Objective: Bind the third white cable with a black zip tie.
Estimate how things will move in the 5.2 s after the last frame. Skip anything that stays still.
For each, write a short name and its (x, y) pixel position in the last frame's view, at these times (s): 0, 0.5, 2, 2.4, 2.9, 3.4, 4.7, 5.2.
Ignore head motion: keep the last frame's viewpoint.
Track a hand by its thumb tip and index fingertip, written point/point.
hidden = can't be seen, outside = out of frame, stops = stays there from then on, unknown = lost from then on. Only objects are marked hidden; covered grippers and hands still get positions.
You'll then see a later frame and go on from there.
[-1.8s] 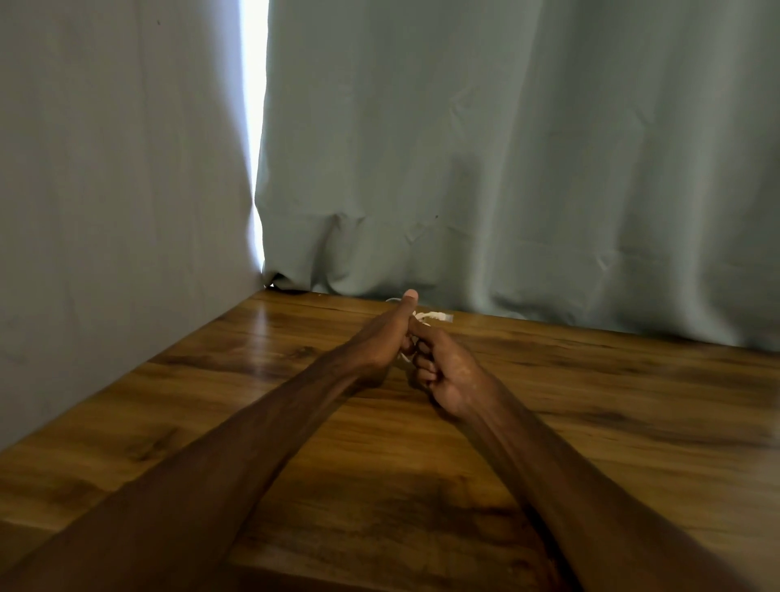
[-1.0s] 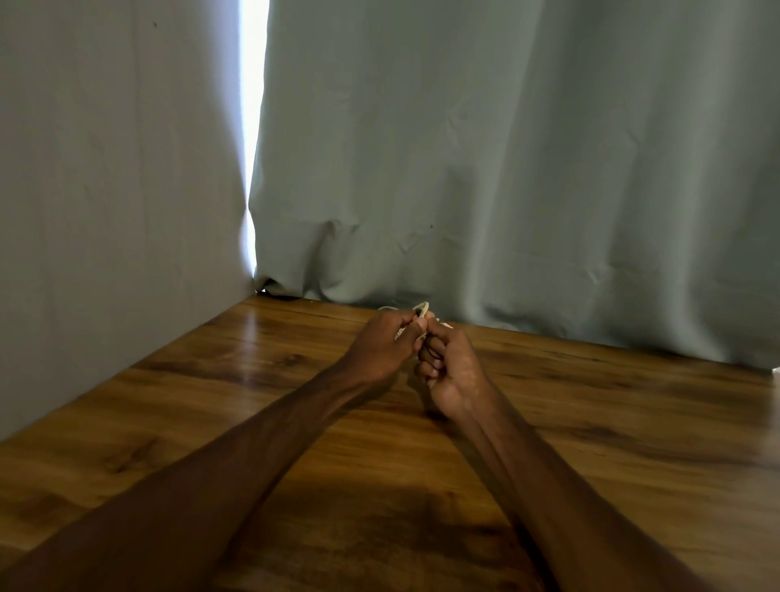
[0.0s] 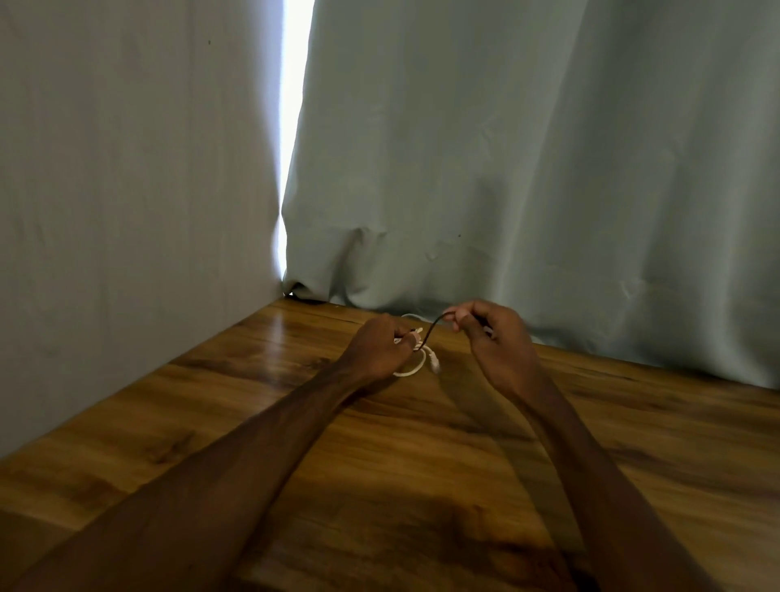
coiled white cable: (414, 354) (468, 398) (454, 387) (445, 370) (441, 366) (440, 357) (407, 351) (473, 397)
black zip tie: (434, 325) (466, 348) (456, 351) (452, 342) (453, 341) (447, 324) hidden (478, 347)
left hand: (416, 333)/(419, 358) (478, 367)/(460, 389) (455, 356)/(450, 375) (451, 336)/(442, 356) (445, 333)/(438, 359) (442, 326)/(438, 345) (408, 322)/(394, 348) (480, 351)/(476, 376)
right hand: (461, 312)/(444, 320) (480, 320)/(479, 325) (473, 353)/(461, 365) (467, 361)/(439, 347) (447, 379)/(441, 343) (439, 344)/(450, 320) (423, 348)/(422, 343) (484, 301)/(483, 299)

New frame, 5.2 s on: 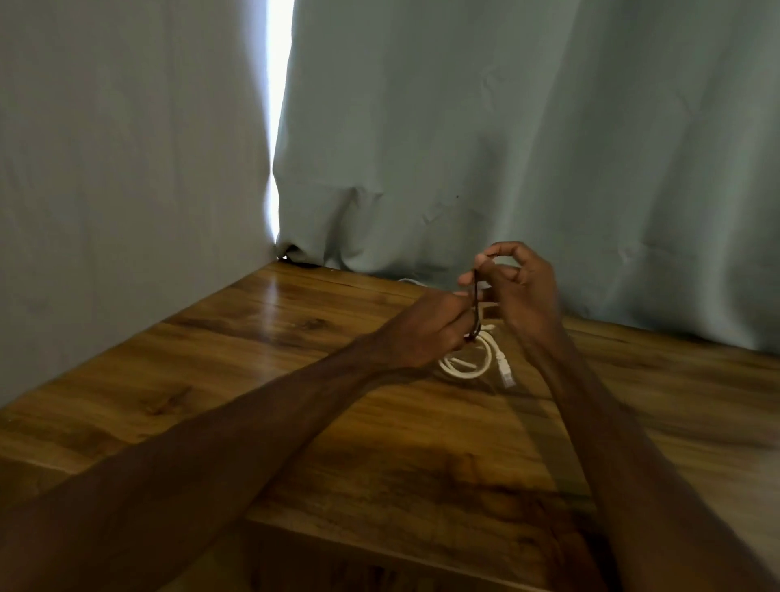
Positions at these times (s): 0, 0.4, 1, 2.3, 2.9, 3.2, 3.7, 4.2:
coiled white cable: (469, 354) (474, 351) (487, 369) (420, 303) (440, 314) (434, 313) (437, 315) (443, 325)
black zip tie: (475, 305) (479, 296) hidden (416, 282) (449, 279) (445, 280) (449, 284) (458, 289)
left hand: (477, 309)/(472, 333) (476, 305)/(468, 330) (494, 322)/(483, 334) (404, 260)/(405, 293) (436, 272)/(451, 282) (429, 278)/(443, 290) (434, 276)/(444, 289) (444, 282)/(449, 304)
right hand: (482, 259)/(481, 257) (479, 290)/(476, 302) (478, 335)/(478, 342) (428, 290)/(425, 305) (453, 267)/(452, 273) (451, 280)/(450, 276) (461, 267)/(463, 263) (465, 264)/(467, 262)

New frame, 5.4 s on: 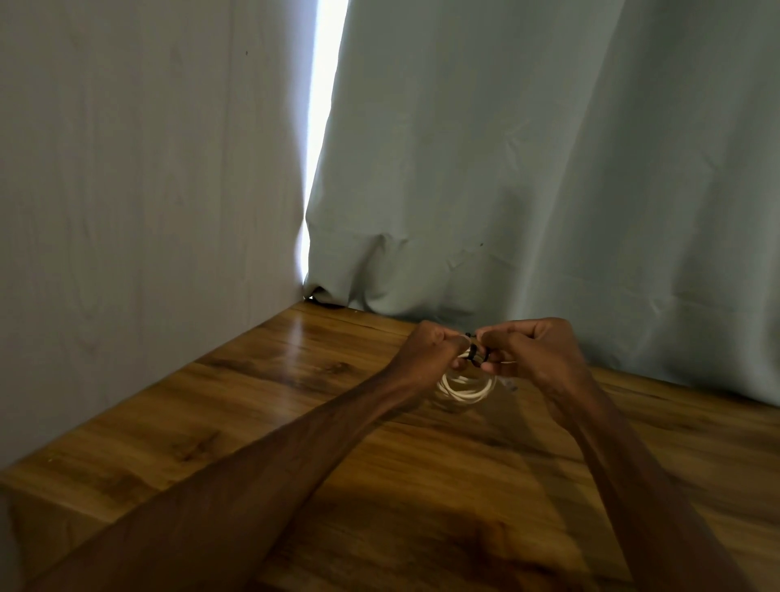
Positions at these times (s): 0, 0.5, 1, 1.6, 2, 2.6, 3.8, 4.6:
coiled white cable: (467, 378) (469, 380) (468, 379) (468, 380) (469, 387) (487, 393) (499, 414) (497, 402)
black zip tie: (473, 350) (475, 353) (475, 353) (477, 356) (484, 360) (501, 352) (499, 362) (504, 353)
left hand: (469, 342)/(479, 361) (472, 343)/(481, 363) (469, 342)/(481, 361) (471, 342)/(483, 364) (477, 349)/(484, 366) (491, 364)/(485, 386) (496, 383)/(497, 406) (514, 371)/(523, 402)
right hand: (488, 340)/(480, 339) (486, 340)/(479, 340) (489, 342)/(481, 342) (488, 343)/(480, 343) (488, 349)/(484, 344) (515, 332)/(507, 338) (500, 334)/(499, 336) (516, 318)/(516, 321)

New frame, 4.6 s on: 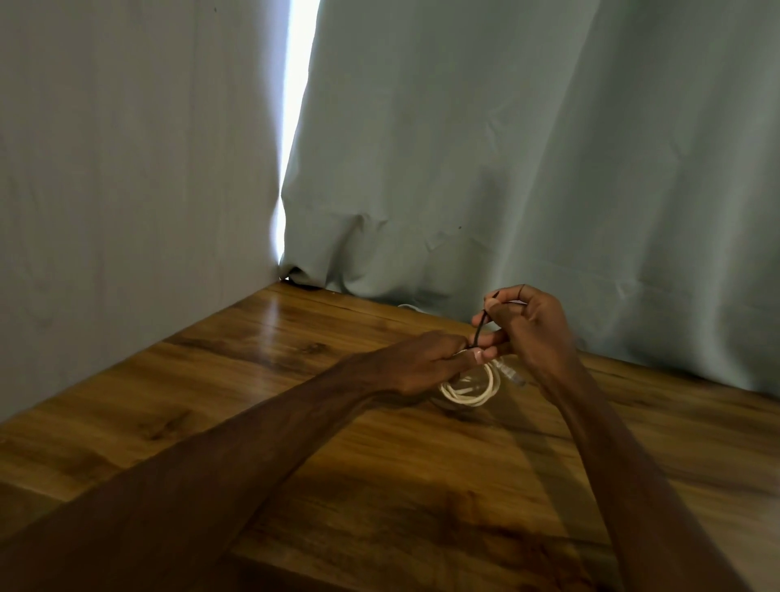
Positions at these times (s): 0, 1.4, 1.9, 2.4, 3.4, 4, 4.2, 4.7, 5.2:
coiled white cable: (470, 380) (456, 373) (454, 375) (454, 376) (449, 383) (449, 382) (444, 371) stops
black zip tie: (478, 332) (469, 329) (468, 334) (467, 335) (460, 344) (460, 344) (460, 328) stops
left hand: (488, 349)/(495, 379) (474, 350)/(465, 360) (475, 350)/(463, 360) (477, 351)/(465, 364) (470, 354)/(464, 378) (477, 356)/(453, 378) (468, 340)/(440, 360) (474, 345)/(449, 364) (465, 340)/(440, 365)
right hand: (491, 299)/(490, 302) (482, 334)/(479, 316) (484, 335)/(480, 320) (480, 336)/(475, 321) (471, 342)/(463, 331) (470, 346)/(465, 337) (470, 337)/(471, 328) (462, 342)/(467, 332) (466, 335)/(462, 313)

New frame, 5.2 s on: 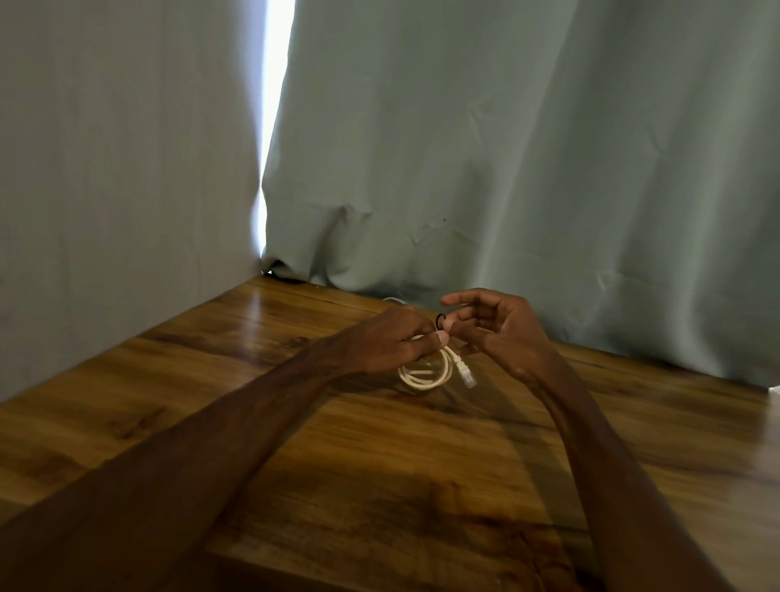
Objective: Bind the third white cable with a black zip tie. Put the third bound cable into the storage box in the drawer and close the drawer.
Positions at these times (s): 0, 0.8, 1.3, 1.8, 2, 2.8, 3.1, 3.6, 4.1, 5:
coiled white cable: (428, 365) (435, 335) (474, 376) (770, 512) outside outside outside outside hidden hidden
black zip tie: (439, 322) (432, 307) (478, 347) outside outside outside outside hidden hidden hidden
left hand: (449, 332)/(423, 357) (419, 278)/(418, 326) (424, 331)/(428, 360) (699, 429)/(671, 463) outside outside outside outside unknown
right hand: (449, 326)/(446, 305) (444, 332)/(439, 326) (483, 373)/(478, 374) outside outside outside outside unknown

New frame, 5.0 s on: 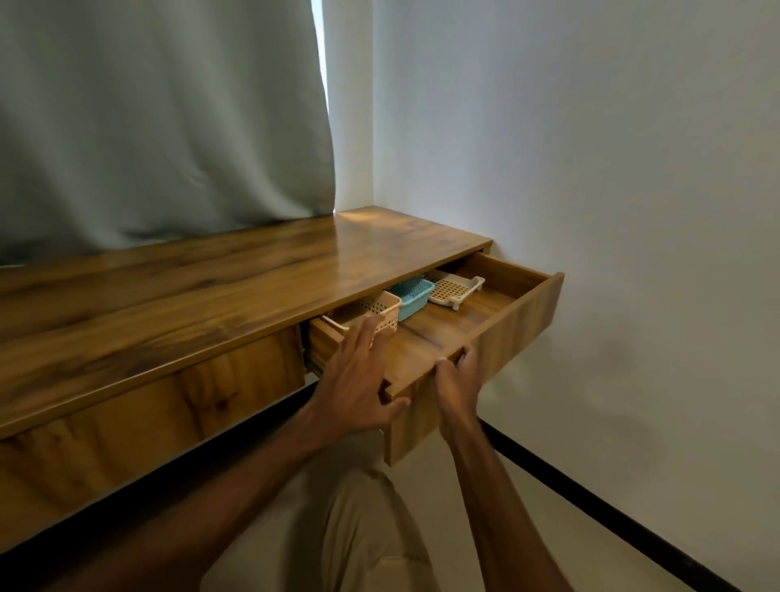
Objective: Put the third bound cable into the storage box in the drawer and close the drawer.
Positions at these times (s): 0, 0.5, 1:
wooden drawer: (445, 330) (403, 314) (399, 304)
left hand: (417, 399)/(393, 324) (327, 332)/(307, 302) (324, 315)/(308, 313)
right hand: (442, 358)/(464, 342) (364, 291)/(385, 297) (345, 288)/(366, 282)

